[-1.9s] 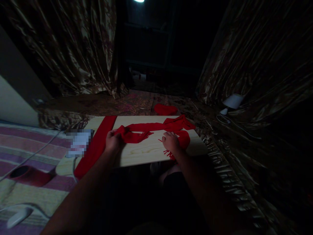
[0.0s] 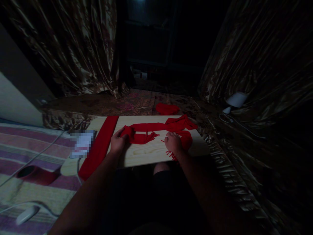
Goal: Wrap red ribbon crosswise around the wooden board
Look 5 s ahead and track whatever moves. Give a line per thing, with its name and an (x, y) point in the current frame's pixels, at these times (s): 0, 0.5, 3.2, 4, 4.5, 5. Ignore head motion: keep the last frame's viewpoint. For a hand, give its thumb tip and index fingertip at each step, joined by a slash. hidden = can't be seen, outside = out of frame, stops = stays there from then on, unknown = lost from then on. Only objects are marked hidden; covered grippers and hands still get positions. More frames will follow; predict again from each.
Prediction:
left hand: (128, 134)/(124, 127) (128, 134)/(124, 127) (126, 133)/(108, 128) (126, 134)/(111, 126) (126, 134)/(111, 127) unknown
right hand: (167, 138)/(166, 137) (167, 138)/(166, 137) (185, 119)/(186, 115) (168, 135)/(166, 135) (170, 130)/(173, 122) (170, 134)/(170, 129)

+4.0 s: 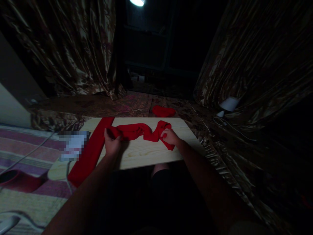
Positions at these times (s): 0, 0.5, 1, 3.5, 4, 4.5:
long red fringed ribbon: (143, 131) (145, 128) (149, 128) (150, 140) (152, 142) (153, 143)
right hand: (164, 137)/(162, 137) (167, 132)/(170, 124) (166, 136)/(167, 131) (162, 134)/(162, 132) (163, 138)/(156, 131) (162, 138)/(161, 136)

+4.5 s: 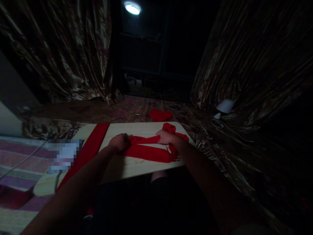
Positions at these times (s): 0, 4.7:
long red fringed ribbon: (149, 149) (142, 150)
left hand: (129, 141)/(127, 141) (111, 134)/(110, 131)
right hand: (158, 144)/(157, 141) (153, 139)/(141, 131)

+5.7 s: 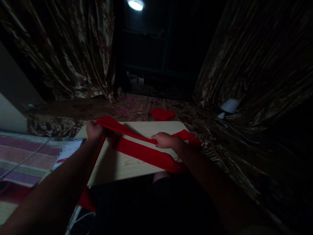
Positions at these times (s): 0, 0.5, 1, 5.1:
long red fringed ribbon: (144, 149) (141, 152) (145, 141) (156, 141)
right hand: (157, 145)/(154, 143) (154, 159)/(151, 152) (177, 148)/(172, 144) (206, 138)/(204, 137)

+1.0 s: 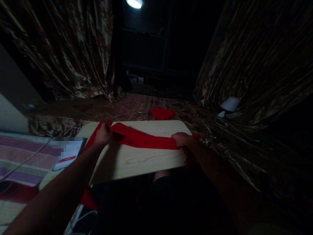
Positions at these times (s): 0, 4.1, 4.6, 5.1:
long red fringed ribbon: (146, 140) (157, 140) (162, 135) (151, 141)
right hand: (177, 147)/(173, 143) (206, 137)/(204, 136) (219, 127)/(217, 124) (179, 143)/(181, 140)

